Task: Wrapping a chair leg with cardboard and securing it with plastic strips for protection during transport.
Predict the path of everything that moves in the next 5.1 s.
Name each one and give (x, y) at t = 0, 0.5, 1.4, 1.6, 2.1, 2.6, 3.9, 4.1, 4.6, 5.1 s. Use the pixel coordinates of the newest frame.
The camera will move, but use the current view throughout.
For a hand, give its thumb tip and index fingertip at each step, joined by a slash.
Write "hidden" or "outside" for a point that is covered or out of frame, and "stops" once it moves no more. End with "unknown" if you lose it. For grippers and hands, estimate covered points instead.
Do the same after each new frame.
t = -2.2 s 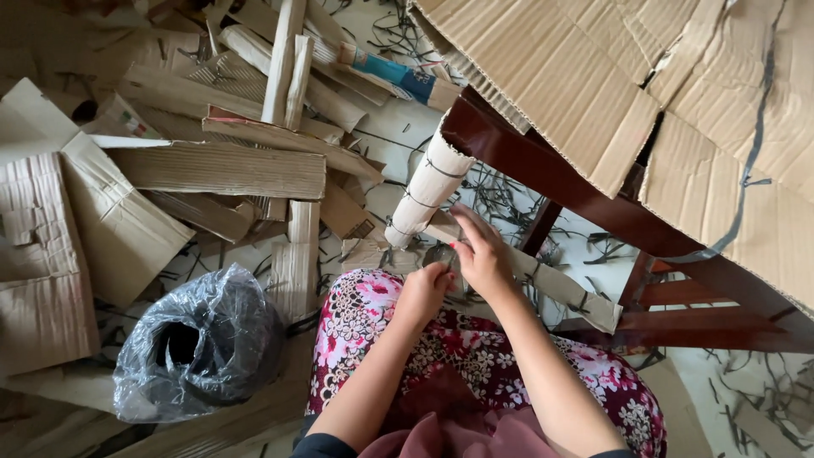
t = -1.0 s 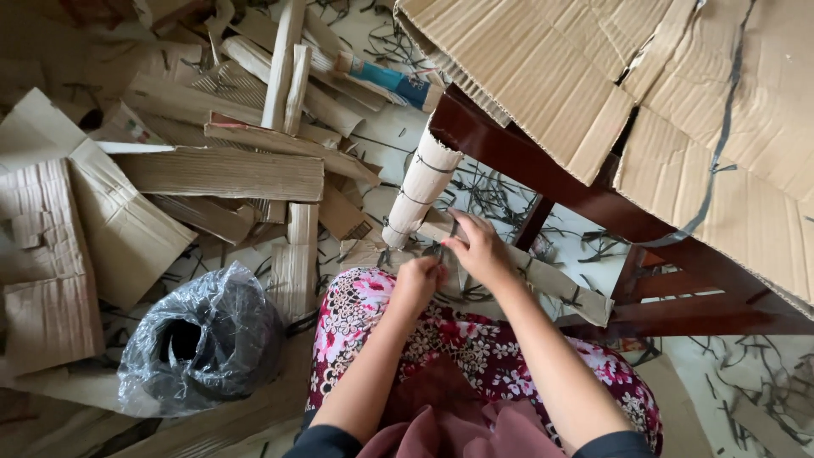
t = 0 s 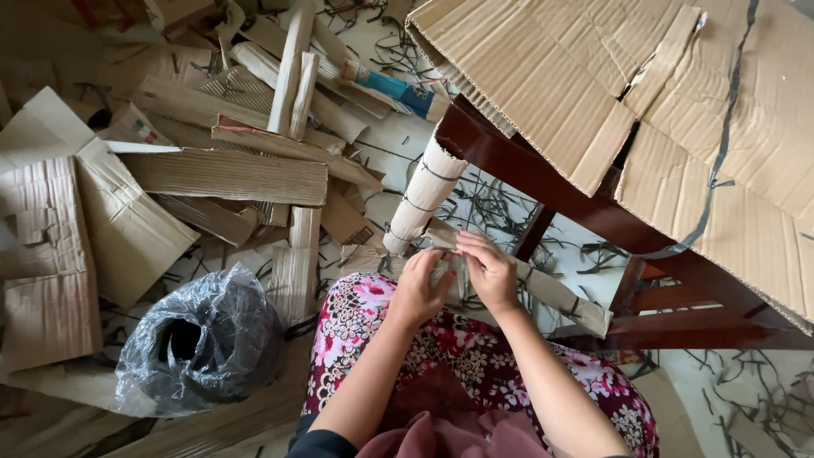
black plastic tying strip: (450, 254) (455, 249) (448, 250) (454, 239) (449, 241) (453, 241) (445, 239) (451, 233) stops
left hand: (451, 270)/(444, 254) (450, 247)/(446, 242) (453, 252)/(438, 220) (454, 254)/(438, 221) (446, 250)/(431, 223) (451, 249)/(453, 240) (431, 265)/(438, 252) (449, 248)/(452, 242) (450, 237)/(444, 230) (454, 239)/(453, 237)
right hand: (463, 246)/(455, 245) (464, 250)/(462, 251) (455, 246)/(451, 247) (456, 236)/(461, 228) (460, 239)/(456, 240) (459, 246)/(459, 247) (457, 218)/(445, 222) (455, 220)/(445, 221) (468, 231)/(485, 219) (454, 229)/(481, 190)

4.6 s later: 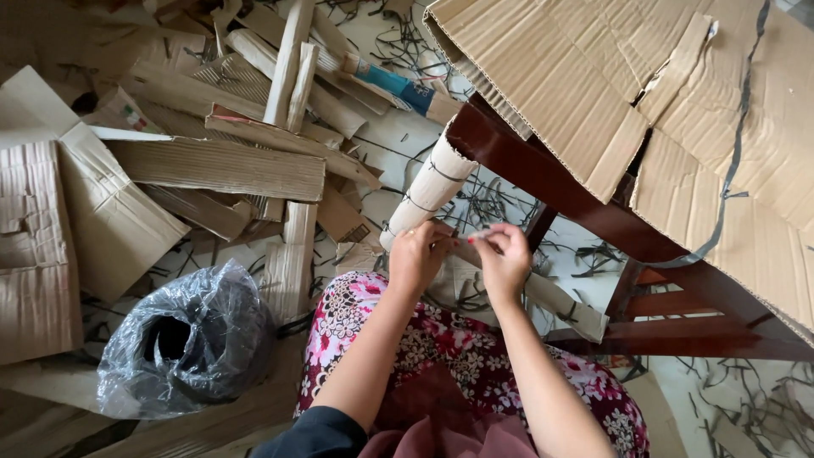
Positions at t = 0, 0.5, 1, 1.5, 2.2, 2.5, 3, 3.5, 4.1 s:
black plastic tying strip: (460, 238) (455, 238) (449, 236) (453, 240) (452, 248) (455, 249) (451, 250) (447, 245) (446, 267)
left hand: (452, 240)/(446, 233) (457, 243)/(456, 241) (447, 244)/(446, 232) (450, 256)/(438, 220) (448, 251)/(452, 245) (455, 257)/(452, 248) (448, 251)/(444, 250) (440, 269)/(441, 268) (457, 278)/(459, 284)
right hand: (470, 235)/(488, 224) (458, 233)/(487, 195) (450, 239)/(452, 236) (462, 238)/(454, 242) (459, 250)/(455, 252) (458, 250)/(457, 252) (461, 251)/(457, 247) (456, 225)/(453, 226) (462, 307)/(459, 307)

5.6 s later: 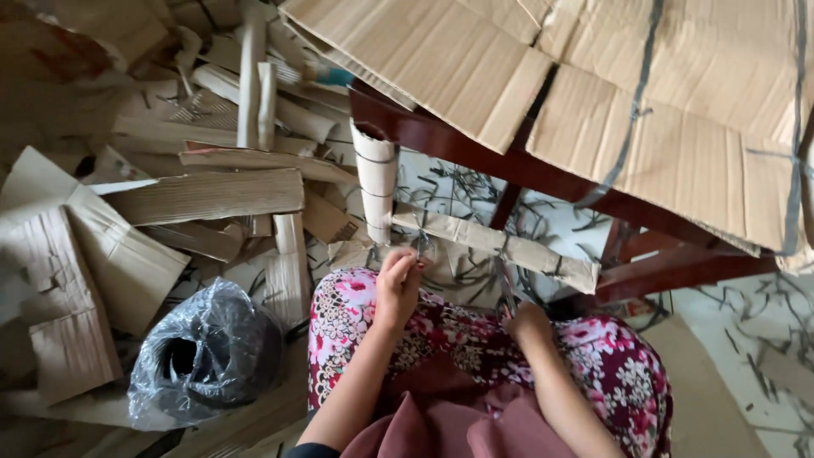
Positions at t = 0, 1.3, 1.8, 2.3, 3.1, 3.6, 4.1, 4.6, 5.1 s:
black plastic tying strip: (420, 237) (409, 235) (403, 236) (415, 240) (420, 222) stops
black-handled scissors: (507, 291) (454, 292) (439, 282) (475, 298) (503, 283) (527, 282) stops
left hand: (418, 260)/(425, 263) (399, 243)/(407, 247) (399, 244)/(407, 256) (421, 273)/(425, 266) (430, 274)/(431, 275) (469, 292)/(471, 284) (457, 280)/(461, 262) (469, 279)/(472, 252) (475, 299)/(465, 245)
right hand: (507, 322)/(520, 318) (453, 309)/(467, 316) (453, 288)/(461, 309) (486, 312)/(488, 304) (501, 305)/(513, 300) (491, 300)/(488, 298) (513, 257)/(521, 246) (498, 256)/(502, 237) (612, 297)/(630, 298)

